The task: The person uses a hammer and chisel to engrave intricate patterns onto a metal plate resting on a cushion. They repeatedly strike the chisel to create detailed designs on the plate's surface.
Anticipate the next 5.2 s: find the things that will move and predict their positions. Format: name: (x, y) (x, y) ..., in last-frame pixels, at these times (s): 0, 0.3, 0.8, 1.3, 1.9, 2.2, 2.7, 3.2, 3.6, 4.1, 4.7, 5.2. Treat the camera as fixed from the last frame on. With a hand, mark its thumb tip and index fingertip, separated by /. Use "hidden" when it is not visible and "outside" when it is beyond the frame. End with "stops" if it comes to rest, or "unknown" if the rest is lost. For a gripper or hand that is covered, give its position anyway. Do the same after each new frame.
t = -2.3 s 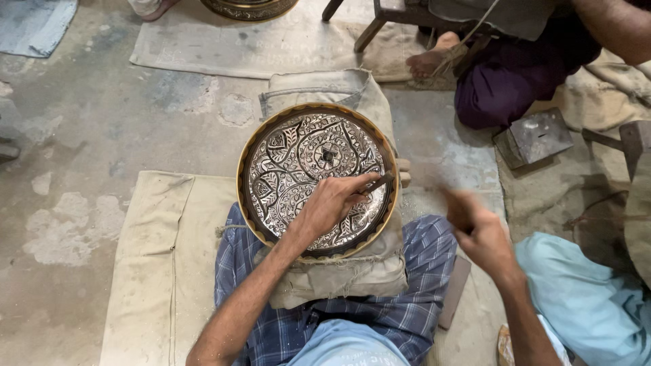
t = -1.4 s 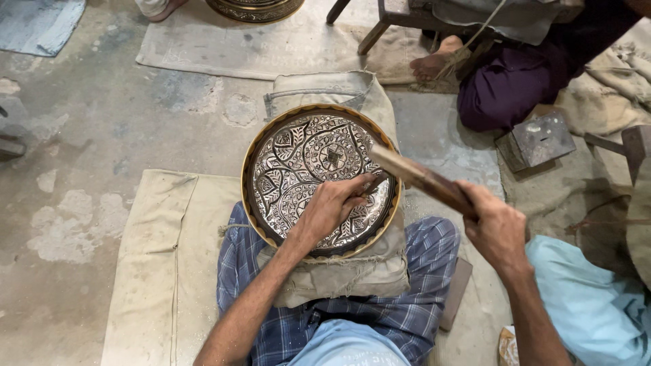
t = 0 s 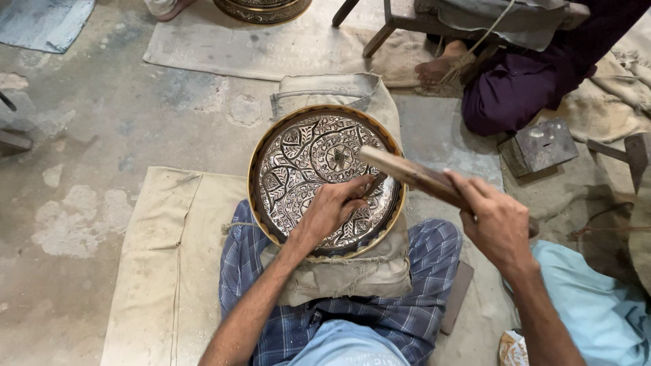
wooden mallet stick: (437, 186) (438, 179) (437, 192) (439, 194) (438, 201) (438, 200) (435, 206) (460, 194) (440, 206) (438, 217) (446, 221) (438, 222)
small metal chisel: (373, 185) (375, 185) (372, 190) (374, 191) (372, 192) (372, 193) (371, 197) (371, 195) (370, 196) (370, 202) stops
left hand: (367, 203)/(374, 178) (367, 204)/(376, 178) (368, 207)/(375, 182) (365, 210)/(372, 183) (364, 211)/(373, 184) (363, 213)/(372, 184) (366, 215)/(374, 184) (363, 214)/(372, 187) (361, 216)/(370, 188) (362, 221)/(373, 193) stops
right hand: (464, 210)/(453, 175) (466, 205)/(456, 170) (462, 210)/(452, 181) (460, 221)/(453, 187) (461, 221)/(456, 194) (462, 221)/(459, 191) (458, 229)/(451, 201) (451, 227)/(454, 204) (457, 229)/(458, 201) (455, 237)/(451, 212) (452, 244)/(456, 219) (452, 248)/(453, 224)

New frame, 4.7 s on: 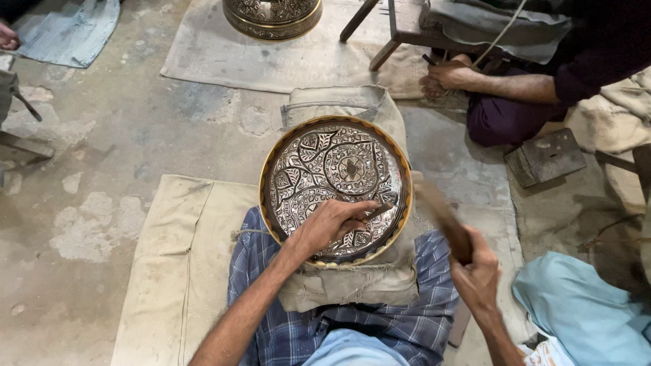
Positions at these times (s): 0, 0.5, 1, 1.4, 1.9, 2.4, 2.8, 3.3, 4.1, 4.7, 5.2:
wooden mallet stick: (452, 229) (443, 230) (437, 239) (471, 238) (463, 250) (456, 256) (433, 256) (434, 252) (438, 224) (439, 238) (447, 227)
small metal chisel: (378, 210) (377, 213) (377, 215) (379, 217) (380, 222) (377, 225) (376, 228) (374, 225) (366, 215) (362, 215) (360, 215)
left hand: (365, 228)/(380, 201) (364, 229)/(379, 203) (362, 230)/(381, 208) (359, 230)/(382, 209) (360, 234)/(381, 214) (359, 234)/(383, 215) (358, 237)/(380, 218) (358, 235)/(379, 218) (353, 233)/(367, 207) (352, 232)/(364, 205) (351, 231)/(361, 205)
right hand: (457, 252)/(461, 227) (457, 257)/(459, 233) (452, 260)/(452, 237) (441, 259)/(453, 241) (439, 265)/(450, 250) (436, 269)/(446, 255) (444, 278)/(447, 255) (446, 279)/(450, 254) (447, 256)/(452, 216) (443, 260)/(439, 220) (443, 247)/(446, 211)

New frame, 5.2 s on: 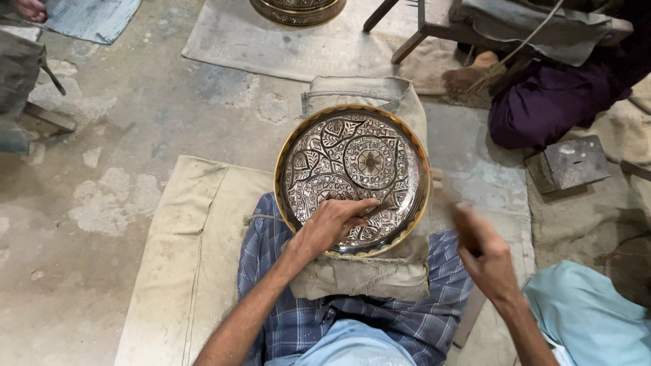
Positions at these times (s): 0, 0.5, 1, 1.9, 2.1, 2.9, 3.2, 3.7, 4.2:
wooden mallet stick: (464, 226) (472, 202) (465, 203) (449, 196) (450, 184) (435, 190) (446, 177) (437, 183) (433, 186)
small metal chisel: (375, 208) (370, 207) (367, 206) (361, 202) (359, 202) (358, 203) stops
left hand: (365, 224)/(377, 199) (364, 221)/(371, 194) (363, 221)/(369, 194) (358, 220)/(362, 194) (358, 221)/(358, 195) (355, 221)/(357, 196) stops
right hand: (459, 246)/(464, 210) (460, 232)/(477, 196) (460, 225)/(474, 190) (453, 225)/(452, 182) (456, 213)/(461, 173) (458, 211)/(449, 176) (451, 206)/(454, 167) (455, 207)/(448, 169) (459, 211)/(437, 170)

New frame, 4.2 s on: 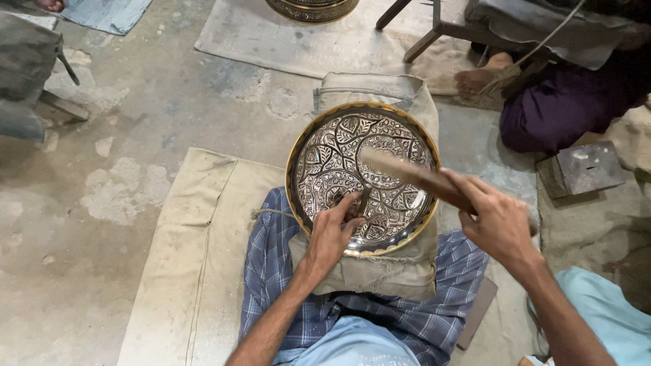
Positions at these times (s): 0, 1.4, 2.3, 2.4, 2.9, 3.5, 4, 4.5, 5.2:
wooden mallet stick: (444, 187) (480, 249) (438, 260) (460, 267) (448, 261) (476, 263) (460, 262) (444, 261) (432, 260)
small metal chisel: (363, 200) (387, 220) (385, 221) (386, 219) (385, 219) (383, 220) (382, 219) (379, 219) (376, 220)
left hand: (364, 221)/(362, 194) (371, 235)/(392, 209) (369, 233)/(391, 210) (368, 233)/(389, 210) (366, 233)/(386, 210) (362, 232)/(388, 210) (362, 233)/(383, 210) stops
right hand: (469, 213)/(449, 170) (457, 270)/(481, 244) (444, 297)/(454, 259) (451, 286)/(474, 257) (449, 289)/(463, 254) (453, 275)/(475, 259) (449, 283)/(474, 251) (441, 292)/(460, 250) (436, 298)/(444, 253)

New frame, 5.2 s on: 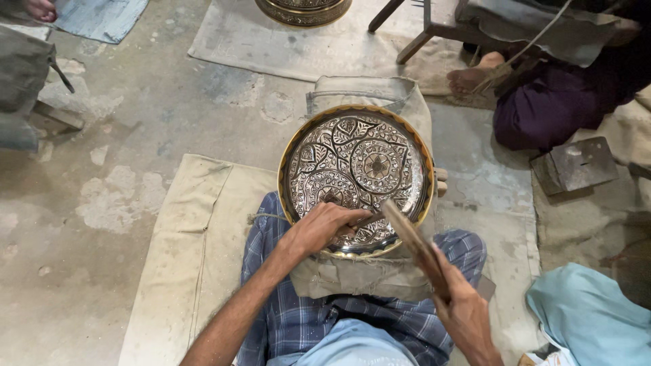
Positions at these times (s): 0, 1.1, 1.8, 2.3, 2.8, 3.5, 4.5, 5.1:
wooden mallet stick: (426, 258) (431, 256) (424, 258) (447, 231) (436, 210) (454, 244) (473, 239) (464, 200)
small metal chisel: (368, 220) (368, 217) (363, 216) (351, 201) (353, 202) (381, 218) (363, 188) (367, 187)
left hand: (352, 231)/(372, 210) (351, 231)/(368, 209) (348, 231)/(364, 206) (350, 222)/(351, 194) (349, 220)/(351, 195) (358, 228)/(384, 212) (368, 204)/(365, 179) (374, 203)/(368, 178)
right hand: (430, 296)/(438, 250) (435, 292)/(445, 248) (431, 296)/(436, 248) (451, 262)/(459, 223) (451, 233)/(437, 193) (447, 272)/(466, 240) (474, 269)/(486, 232) (476, 230)/(478, 187)

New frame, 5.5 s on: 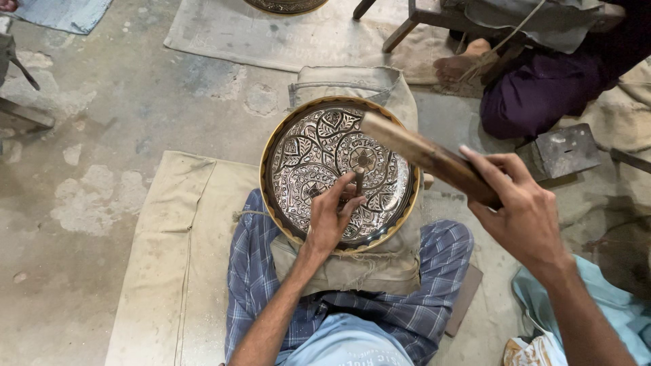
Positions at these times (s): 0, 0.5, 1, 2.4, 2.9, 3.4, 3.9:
wooden mallet stick: (451, 170) (457, 173) (457, 174) (462, 173) (463, 175) (453, 156) (455, 171)
right hand: (470, 201)/(468, 151) (465, 185)/(442, 151) (466, 188)/(441, 155) (477, 191)/(454, 150) (470, 188)/(444, 157) (474, 181)/(465, 130) (466, 185)/(439, 151)

